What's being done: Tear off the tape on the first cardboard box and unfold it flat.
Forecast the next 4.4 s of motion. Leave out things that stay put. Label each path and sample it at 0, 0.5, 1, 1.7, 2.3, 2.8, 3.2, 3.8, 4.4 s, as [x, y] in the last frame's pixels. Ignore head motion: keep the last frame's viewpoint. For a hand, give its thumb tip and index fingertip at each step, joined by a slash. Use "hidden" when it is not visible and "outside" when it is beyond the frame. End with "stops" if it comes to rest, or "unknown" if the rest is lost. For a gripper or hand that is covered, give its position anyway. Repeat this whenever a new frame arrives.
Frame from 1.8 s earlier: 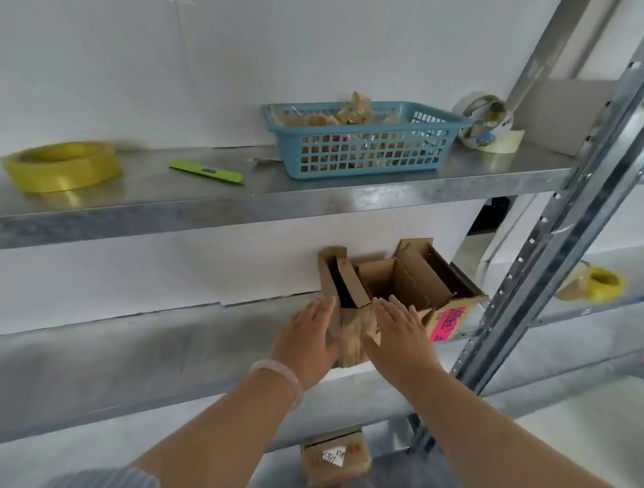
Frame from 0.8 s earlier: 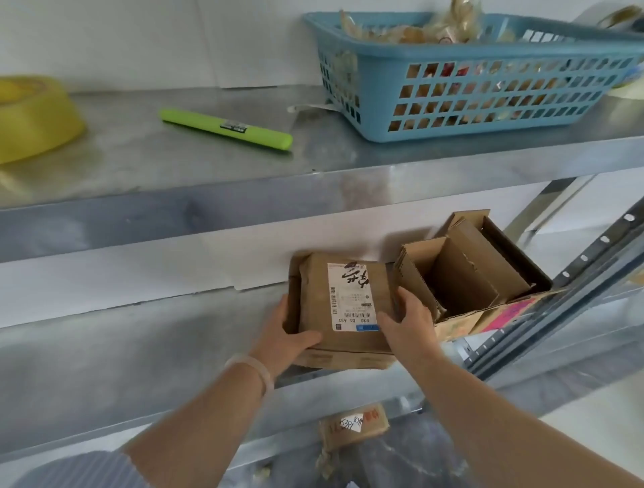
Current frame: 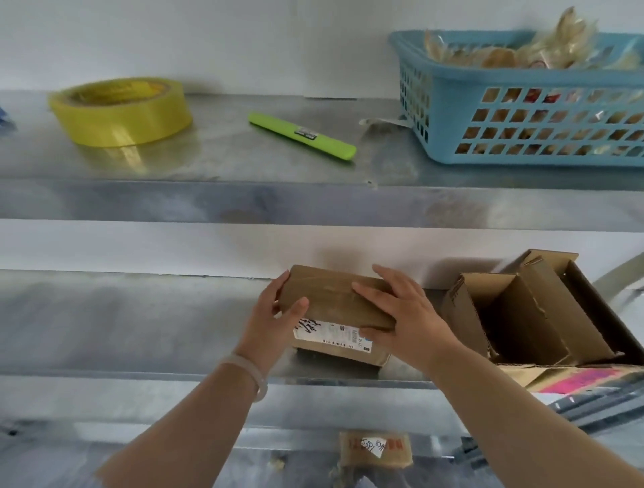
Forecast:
small cardboard box with white shipping label: [339, 313] [347, 310] [346, 301] [342, 302] [338, 289] [342, 287] [332, 296] [369, 323] [369, 323]
left hand: [307, 298]/[295, 271] [301, 308]/[304, 298] [296, 293]/[305, 281] [291, 290]/[305, 269] [300, 280]/[283, 254] [328, 280]/[305, 248] [315, 292]/[302, 260] [327, 302]/[328, 280] [322, 315]/[327, 295]
right hand: [358, 329]/[354, 279] [371, 295]/[386, 262] [367, 303]/[380, 262] [386, 289]/[385, 287] [387, 279]/[383, 265] [362, 296]/[359, 262] [351, 315]/[348, 266] [353, 318]/[348, 301] [365, 325]/[359, 298]

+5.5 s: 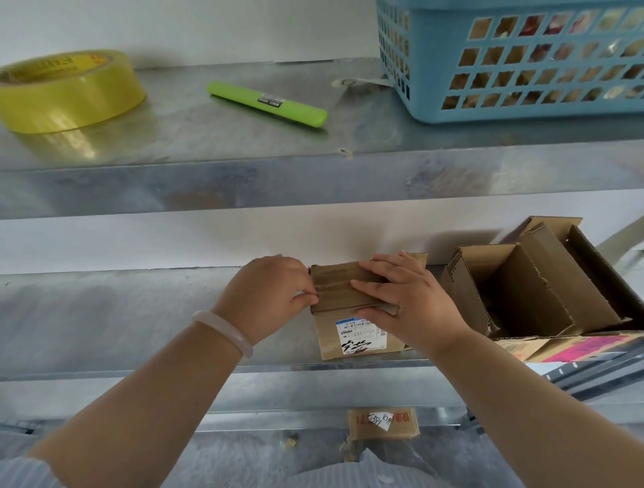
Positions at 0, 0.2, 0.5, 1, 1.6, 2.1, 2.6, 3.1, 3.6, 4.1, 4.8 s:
small cardboard box with white shipping label: [362, 307] [362, 307] [363, 307] [364, 308] [363, 309] [364, 307] [367, 306] [366, 306] [312, 288] [326, 288] [322, 292]
strip of clear packing tape: [332, 287] [332, 287] [332, 287] [332, 287] [314, 288] [320, 280] [314, 286] [313, 285] [338, 273] [364, 282] [344, 275]
left hand: [315, 295]/[315, 294] [312, 294]/[308, 298] [308, 284]/[309, 294] [320, 293]/[320, 295] [298, 281]/[306, 284] [321, 273]/[319, 275] [304, 281]/[305, 283] [296, 288]/[303, 285] [334, 268]/[336, 273] [358, 277]/[358, 285] [327, 272]/[329, 282]
right hand: [359, 308]/[353, 281] [358, 307]/[352, 283] [358, 309]/[353, 283] [359, 310]/[354, 284] [359, 310]/[355, 284] [349, 307]/[352, 275] [341, 306]/[344, 266] [340, 305]/[342, 264] [343, 321]/[361, 262] [354, 329]/[370, 279] [354, 320]/[367, 279]

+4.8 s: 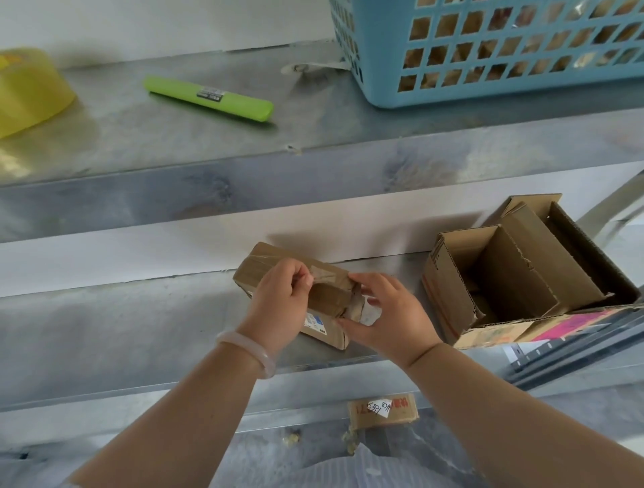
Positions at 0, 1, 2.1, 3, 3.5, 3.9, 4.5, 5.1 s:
small cardboard box with white shipping label: [302, 294] [305, 295] [314, 301] [311, 294] [315, 292] [308, 275] [296, 302] [298, 301]
strip of clear packing tape: [320, 276] [285, 273] [316, 285] [288, 273] [285, 261] [285, 261] [285, 261] [325, 283]
left hand: [306, 272]/[307, 283] [250, 269]/[267, 266] [304, 278]/[299, 284] [268, 265]/[273, 267] [271, 276]/[280, 245] [270, 277]/[268, 243] [307, 297]/[309, 266] [307, 296]/[313, 265]
right hand: [337, 320]/[348, 275] [345, 324]/[354, 280] [347, 334]/[358, 277] [337, 319]/[335, 273] [340, 310]/[338, 265] [345, 310]/[346, 255] [330, 309]/[329, 265] [337, 267]/[338, 270]

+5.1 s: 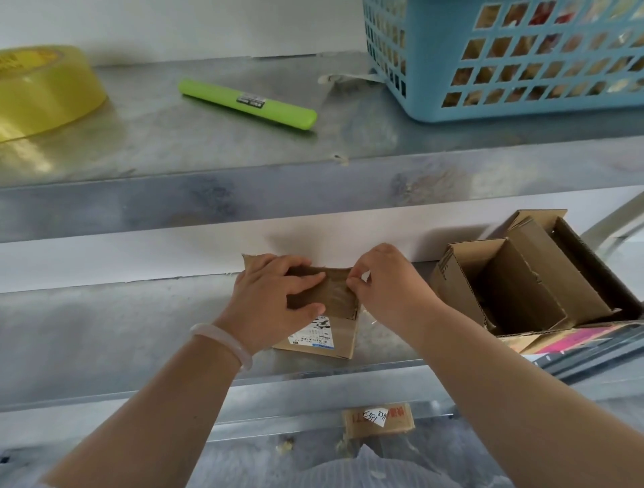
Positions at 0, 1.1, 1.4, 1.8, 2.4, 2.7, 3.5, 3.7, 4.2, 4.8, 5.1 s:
small cardboard box with white shipping label: [310, 307] [309, 306] [308, 307] [307, 305] [307, 310] [325, 300] [312, 297] [299, 299] [278, 305] [282, 301] [272, 302]
strip of clear packing tape: [344, 290] [345, 280] [343, 282] [358, 284] [367, 289] [358, 264] [315, 270] [290, 277] [266, 289] [284, 288] [264, 280]
left hand: [322, 303]/[326, 271] [330, 295]/[328, 266] [326, 297]/[326, 265] [321, 292]/[321, 264] [369, 328]/[363, 262] [369, 309]/[345, 251] [316, 296]/[309, 259] [294, 300]/[290, 265] [253, 312]/[252, 280] [249, 321]/[251, 292] [238, 317]/[259, 292]
right hand: [349, 274]/[350, 277] [340, 276]/[332, 261] [342, 279]/[339, 282] [369, 275]/[366, 277] [358, 273]/[367, 274] [338, 262]/[359, 254] [315, 267]/[320, 251] [299, 271]/[306, 261] [287, 276]/[295, 269] [322, 262]/[329, 259] [297, 266]/[301, 258]

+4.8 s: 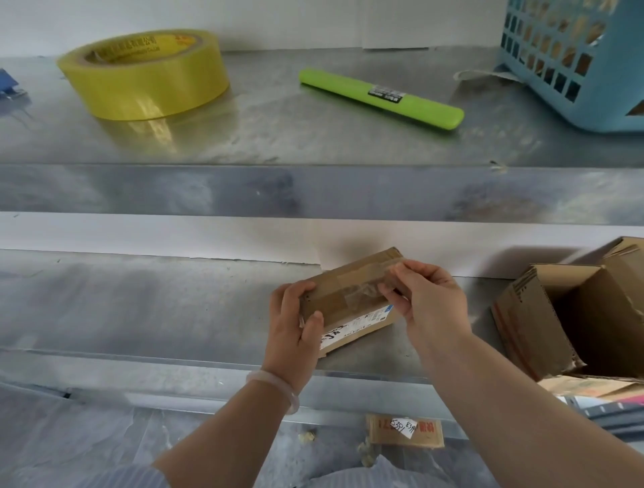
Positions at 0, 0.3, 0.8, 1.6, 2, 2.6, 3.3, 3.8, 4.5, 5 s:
strip of clear packing tape: [366, 290] [351, 279] [337, 283] [338, 296] [337, 295] [367, 283] [368, 280] [363, 277] [391, 267] [376, 277]
left hand: [316, 315]/[320, 287] [305, 309]/[325, 287] [312, 308]/[329, 288] [319, 304]/[326, 288] [317, 308]/[321, 284] [321, 309]/[327, 287] [326, 313]/[335, 294] [343, 301]/[337, 283] [353, 300]/[344, 273] [356, 298]/[348, 263]
right hand: [394, 266]/[402, 263] [370, 267]/[375, 260] [324, 271]/[332, 265] [334, 300]/[341, 292] [338, 291]/[342, 288] [384, 266]/[378, 269] [375, 277]/[371, 276] [365, 284]/[366, 280] [409, 268]/[409, 269] [371, 281]/[379, 273]

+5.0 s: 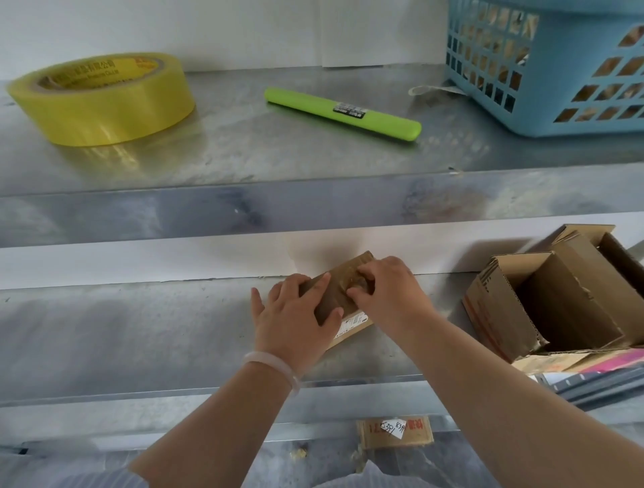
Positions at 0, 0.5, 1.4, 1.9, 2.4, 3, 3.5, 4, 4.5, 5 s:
small cardboard box with white shipping label: [332, 300] [341, 301] [337, 300] [340, 304] [343, 304] [337, 311] [328, 306] [342, 323] [347, 318] [348, 339]
strip of clear packing tape: [354, 282] [380, 273] [386, 278] [429, 281] [425, 296] hidden hidden hidden hidden [420, 307]
left hand: [337, 304]/[326, 271] [344, 305]/[328, 277] [375, 311]/[360, 274] [368, 313]/[356, 278] [370, 305]/[360, 270] [315, 309]/[312, 272] [284, 270]/[286, 272] [321, 299]/[300, 290] [278, 319]/[286, 263] [300, 348]/[300, 313]
right hand: [350, 286]/[356, 278] [389, 261]/[388, 264] [387, 278]/[393, 275] [427, 289]/[432, 281] [424, 292]/[438, 290] [385, 279]/[382, 275] [384, 290]/[375, 279] [361, 314]/[393, 291] [411, 296]/[393, 278] [402, 323]/[388, 328]

